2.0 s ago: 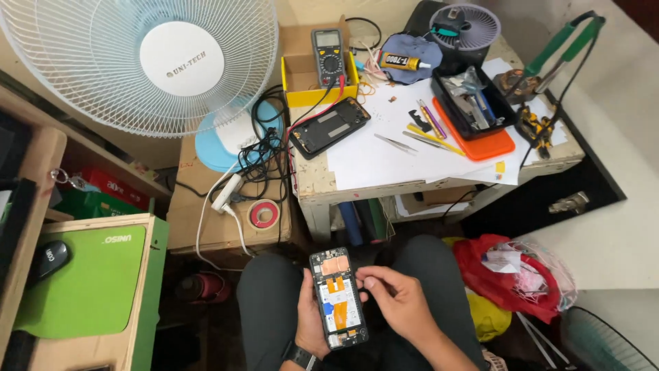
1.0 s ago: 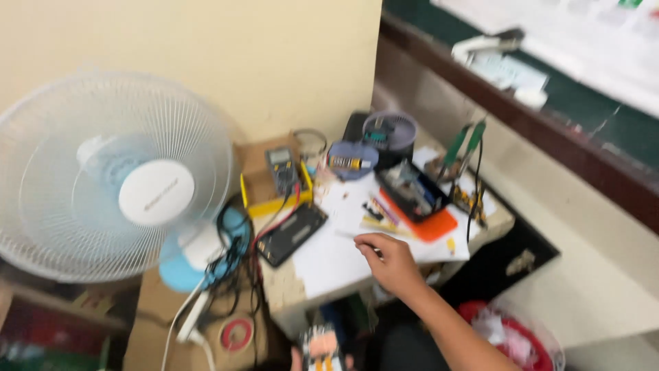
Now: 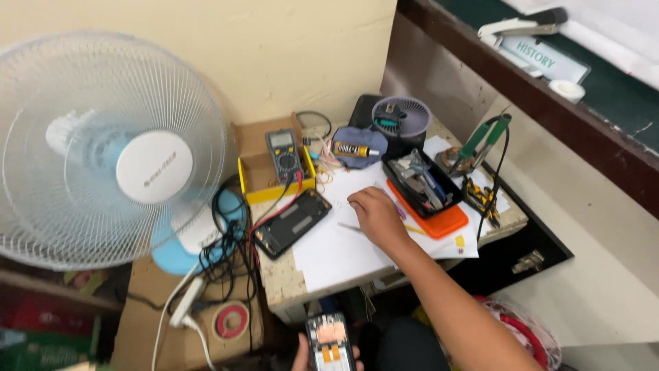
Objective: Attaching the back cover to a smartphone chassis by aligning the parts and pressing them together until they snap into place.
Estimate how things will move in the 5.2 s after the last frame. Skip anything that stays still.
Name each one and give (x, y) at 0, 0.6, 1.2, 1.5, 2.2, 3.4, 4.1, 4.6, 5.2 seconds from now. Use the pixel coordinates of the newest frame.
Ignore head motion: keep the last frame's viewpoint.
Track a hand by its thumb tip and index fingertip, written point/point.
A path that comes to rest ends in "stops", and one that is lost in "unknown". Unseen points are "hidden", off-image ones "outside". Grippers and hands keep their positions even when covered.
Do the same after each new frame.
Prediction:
opened smartphone chassis with exposed battery: (332, 352) outside outside outside outside outside outside outside outside
tiny phone camera module: (352, 254) outside outside outside outside outside hidden hidden hidden
left hand: (299, 336)/(348, 336) outside outside outside outside outside outside outside outside
right hand: (354, 204)/(349, 201) outside outside outside outside outside outside outside outside

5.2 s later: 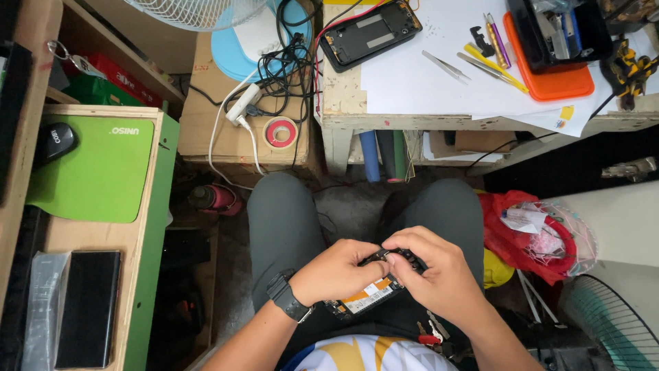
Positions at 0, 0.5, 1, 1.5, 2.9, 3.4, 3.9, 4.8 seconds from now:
opened smartphone chassis with exposed battery: (370, 289) (370, 291) (367, 292) (369, 292) hidden hidden (323, 219) (334, 225)
black plastic phone rear frame: (370, 35) (370, 35) (370, 35) (370, 35) (370, 35) (391, 32) (401, 128) (405, 191)
right hand: (394, 257)/(384, 247) (395, 257)/(387, 252) (395, 258)/(387, 254) (391, 256)/(385, 254) (370, 57)/(368, 45) (400, 54)/(400, 53) (425, 134)/(416, 120) (432, 193)/(406, 172)

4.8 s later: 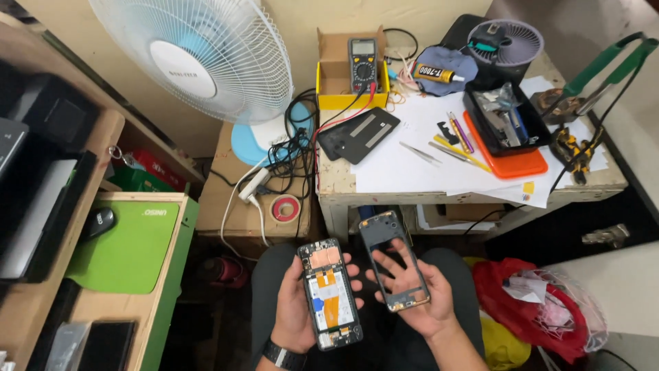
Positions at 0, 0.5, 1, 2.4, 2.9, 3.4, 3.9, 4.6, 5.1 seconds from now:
opened smartphone chassis with exposed battery: (329, 294) (333, 287) (332, 288) (319, 285) (321, 290) (321, 289) (334, 291) stops
black plastic phone rear frame: (394, 261) (400, 265) (396, 265) (362, 282) (362, 290) (367, 284) (391, 284) (361, 285) (364, 275)
left hand: (299, 257)/(349, 256) (299, 252)/(351, 250) (298, 256)/(347, 251) (274, 269)/(320, 245) (276, 273)/(335, 257) (275, 271)/(333, 255) (287, 271)/(337, 248) stops
right hand: (417, 263)/(394, 243) (424, 267)/(401, 241) (421, 269)/(398, 243) (347, 320)/(362, 262) (345, 324)/(350, 276) (351, 318)/(357, 276) (398, 283)/(386, 254) (362, 305)/(362, 260) (372, 302)/(367, 261)

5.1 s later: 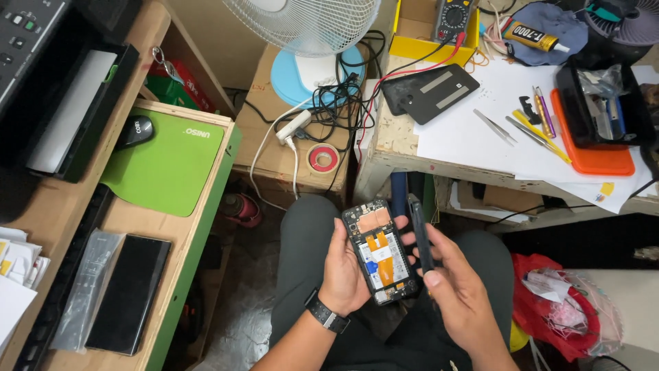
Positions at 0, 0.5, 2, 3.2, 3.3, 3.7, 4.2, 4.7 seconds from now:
opened smartphone chassis with exposed battery: (380, 253) (381, 256) (378, 255) (397, 280) (395, 282) (396, 283) (386, 262) (408, 253)
black plastic phone rear frame: (421, 242) (389, 250) (382, 252) (397, 280) (395, 282) (396, 283) (386, 262) (408, 253)
left hand: (339, 220)/(392, 211) (358, 238)/(378, 204) (353, 239)/(377, 205) (386, 239)/(399, 254) (384, 238)/(396, 255) (380, 233)/(391, 251) (360, 216)/(369, 241) (384, 230)/(400, 241)
right hand: (428, 271)/(426, 228) (394, 277)/(391, 235) (376, 283)/(375, 240) (418, 247)/(407, 246) (416, 246)/(404, 244) (422, 242)/(408, 240) (406, 253)/(401, 268) (429, 245)/(423, 261)

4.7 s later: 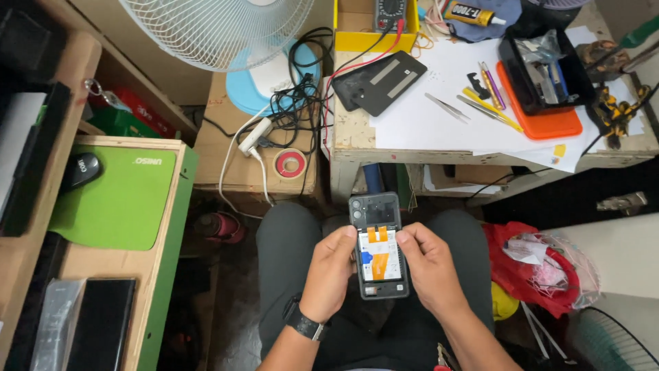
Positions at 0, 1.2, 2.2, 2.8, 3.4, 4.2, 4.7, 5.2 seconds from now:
opened smartphone chassis with exposed battery: (378, 246) (388, 248) (377, 181) (373, 182) (370, 176) (383, 130) (402, 106) (383, 106)
black plastic phone rear frame: (378, 246) (388, 248) (377, 181) (373, 182) (370, 176) (383, 130) (402, 106) (383, 106)
left hand: (351, 229)/(369, 236) (366, 234)/(382, 206) (383, 182)/(352, 152) (391, 196)/(346, 153) (403, 208)/(333, 145) (405, 169)/(353, 87) (408, 151)/(387, 57) (376, 100)/(384, 90)
right hand: (398, 236)/(394, 252) (398, 220)/(391, 234) (420, 229)/(407, 208) (424, 221)/(406, 207) (422, 200)/(406, 181) (407, 127)/(394, 85) (429, 83)/(424, 74) (437, 137)/(417, 107)

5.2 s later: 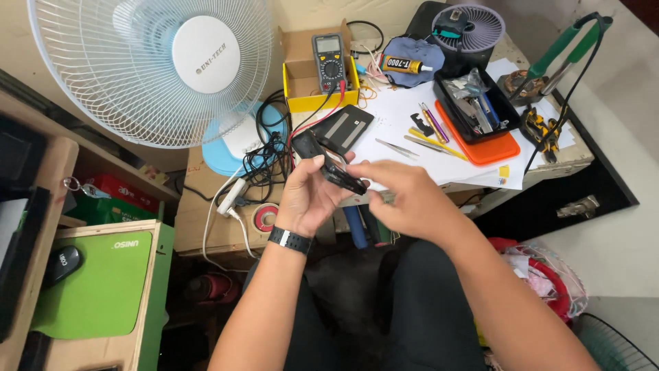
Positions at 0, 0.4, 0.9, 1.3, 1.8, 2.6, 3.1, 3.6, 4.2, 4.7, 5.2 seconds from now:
opened smartphone chassis with exposed battery: (331, 163) (350, 166) (357, 147) (358, 131) (358, 134) (355, 133) (346, 167) (350, 175) (324, 195) (297, 203) (339, 196)
black plastic phone rear frame: (331, 163) (351, 165) (359, 145) (362, 128) (364, 132) (364, 131) (354, 164) (355, 170) (400, 100) (337, 130) (335, 133)
left hand: (323, 159)/(330, 148) (329, 148)/(345, 151) (338, 127)/(367, 160) (364, 130)/(345, 100) (371, 114)/(355, 87) (369, 117)/(337, 99) (347, 169)/(324, 145) (336, 200)/(326, 161) (277, 200)/(302, 181) (250, 211)/(273, 193) (300, 192)/(322, 178)
right hand: (373, 188)/(348, 168) (378, 181)/(359, 164) (389, 152)/(367, 141) (378, 139)/(361, 131) (376, 151)/(367, 137) (378, 159)/(370, 148) (376, 169)/(366, 160) (389, 163)/(385, 154) (402, 123)/(403, 118) (341, 132)/(338, 142) (398, 151)/(391, 152)

